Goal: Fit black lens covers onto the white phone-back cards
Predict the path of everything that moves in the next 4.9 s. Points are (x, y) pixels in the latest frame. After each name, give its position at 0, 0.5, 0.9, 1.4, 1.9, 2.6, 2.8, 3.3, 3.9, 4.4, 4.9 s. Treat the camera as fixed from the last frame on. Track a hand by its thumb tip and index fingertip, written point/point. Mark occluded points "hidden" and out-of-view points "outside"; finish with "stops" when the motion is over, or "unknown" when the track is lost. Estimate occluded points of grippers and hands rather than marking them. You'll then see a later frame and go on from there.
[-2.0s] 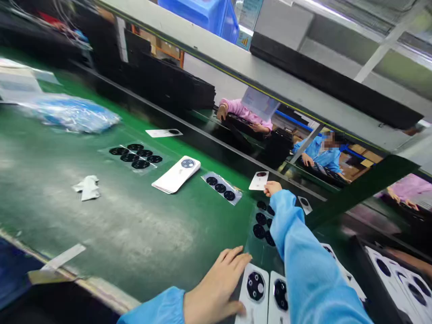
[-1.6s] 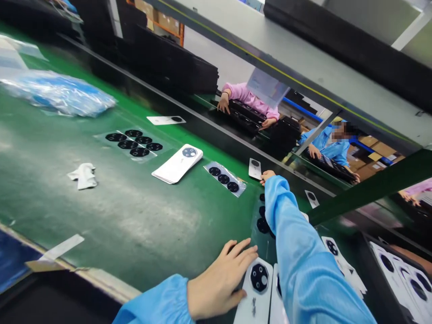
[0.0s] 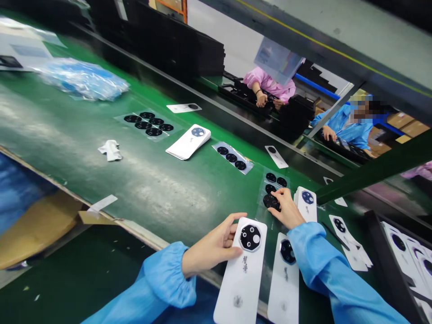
round black lens cover: (270, 202) (270, 202) (278, 208) (252, 238) stops
left hand: (243, 253)/(246, 218) (242, 253)/(246, 218) (244, 253)/(247, 219) (240, 254)/(248, 219) (238, 254)/(248, 219) (238, 254)/(249, 219) (238, 253)/(249, 219) (239, 255)/(250, 220) (242, 240)/(248, 219) stops
right hand: (271, 208)/(271, 193) (271, 209)/(272, 197) (281, 216)/(280, 201) (259, 251)/(257, 228) (255, 251)/(253, 229) (255, 249)/(252, 228) (257, 250)/(252, 229) (257, 251)/(252, 229) (257, 250)/(252, 228) (257, 253)/(253, 230) (258, 254)/(254, 232)

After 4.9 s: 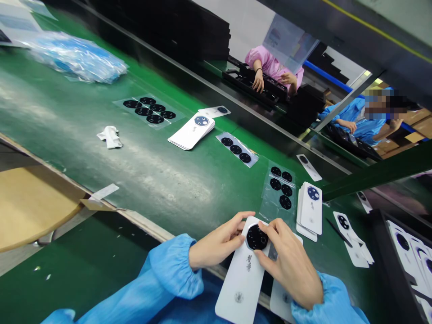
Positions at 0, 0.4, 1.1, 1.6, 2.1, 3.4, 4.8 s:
left hand: (250, 236)/(255, 216) (251, 237)/(255, 215) (250, 236)/(254, 215) (247, 237)/(254, 214) (251, 233)/(254, 217) (248, 229)/(250, 214) (258, 252)/(251, 214)
right hand: (262, 249)/(259, 228) (263, 249)/(259, 229) (263, 249)/(260, 229) (262, 248)/(259, 229) (261, 249)/(259, 230) (258, 250)/(256, 229) (269, 242)/(266, 244)

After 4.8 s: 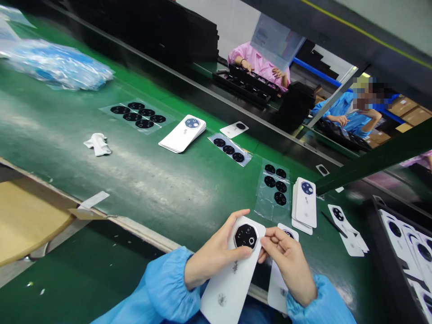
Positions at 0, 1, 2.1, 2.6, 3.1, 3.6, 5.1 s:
white phone-back card: (232, 273) (235, 274) (238, 265) (239, 256) (240, 261) (229, 230) (230, 112)
round black lens cover: (246, 238) (248, 244) (251, 233) (248, 225) (246, 230) (225, 197) (232, 106)
left hand: (251, 249)/(245, 212) (256, 228)/(244, 236) (251, 238)/(246, 236) (249, 232)/(245, 229) (252, 217)/(241, 226) (232, 187)/(223, 199) (280, 306)/(277, 282)
right hand: (262, 238)/(260, 240) (258, 230)/(264, 240) (261, 223)/(260, 230) (253, 233)/(257, 220) (258, 228)/(255, 227) (250, 233)/(252, 237) (296, 232)/(290, 228)

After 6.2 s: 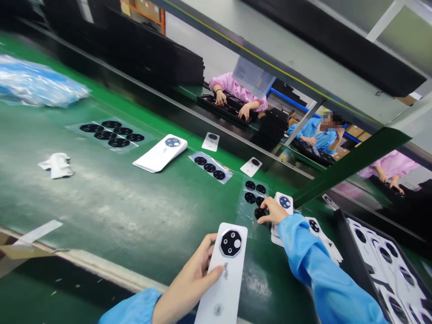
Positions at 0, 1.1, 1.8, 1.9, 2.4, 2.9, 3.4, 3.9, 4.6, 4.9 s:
white phone-back card: (223, 274) (216, 268) (215, 267) (215, 266) (215, 267) (215, 271) (215, 276) (214, 275) (211, 279) (209, 281)
round black lens cover: (261, 213) (262, 215) (259, 220) (259, 220) (259, 221) (235, 238) (227, 240) (227, 239) (225, 242) (224, 243)
left hand: (228, 262)/(224, 241) (222, 258)/(221, 237) (221, 256)/(221, 236) (220, 257)/(221, 236) (220, 257)/(221, 236) (220, 253)/(220, 231) (220, 259)/(221, 235) (221, 257)/(221, 234) (217, 246)/(221, 242) (216, 238)/(218, 249)
right hand: (260, 222)/(263, 208) (264, 221)/(264, 209) (260, 226)/(260, 215) (260, 227)/(259, 216) (262, 227)/(261, 213) (245, 249)/(240, 229) (236, 252)/(232, 233) (236, 250)/(232, 232) (233, 252)/(228, 235) (232, 255)/(227, 232)

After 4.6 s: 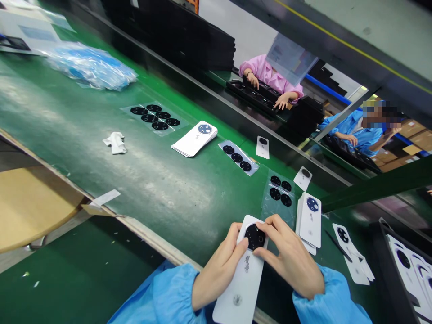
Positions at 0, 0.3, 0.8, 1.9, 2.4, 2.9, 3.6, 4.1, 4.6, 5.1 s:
left hand: (246, 239)/(247, 234) (246, 231)/(245, 240) (244, 229)/(242, 240) (242, 228)/(241, 237) (241, 226)/(241, 236) (248, 232)/(242, 238) (250, 249)/(246, 236) (253, 244)/(242, 233) (254, 236)/(247, 236) (256, 220)/(242, 231)
right hand: (260, 247)/(257, 230) (259, 250)/(256, 227) (260, 250)/(265, 226) (263, 254)/(264, 229) (270, 248)/(271, 226) (264, 237)/(261, 238) (263, 237)/(261, 239) (263, 234)/(260, 241) (259, 234)/(258, 244) (262, 226)/(259, 239)

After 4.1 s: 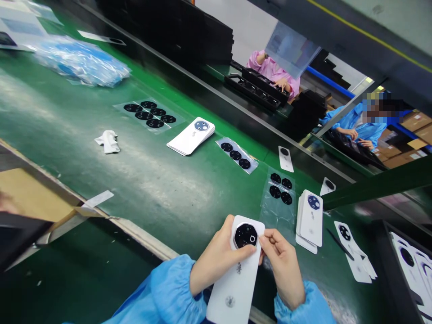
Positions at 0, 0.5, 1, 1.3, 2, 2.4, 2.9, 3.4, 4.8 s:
white phone-back card: (236, 271) (234, 271) (235, 272) (239, 266) (239, 265) (238, 264) (239, 263) (239, 265) (229, 219)
round black lens cover: (246, 237) (248, 241) (248, 239) (251, 232) (248, 230) (248, 230) (249, 231) (248, 233) (233, 189)
left hand: (251, 245)/(241, 233) (252, 237)/(245, 236) (254, 221)/(240, 231) (247, 225)/(246, 233) (249, 244)/(245, 232) (247, 234)/(244, 233) (247, 226)/(240, 235) (246, 220)/(241, 234) (228, 184)/(228, 176)
right hand: (262, 235)/(258, 242) (257, 235)/(257, 245) (260, 227)/(258, 240) (261, 232)/(259, 241) (252, 238)/(254, 228) (256, 235)/(252, 224) (256, 233)/(254, 225) (256, 235)/(252, 229) (243, 227)/(241, 230)

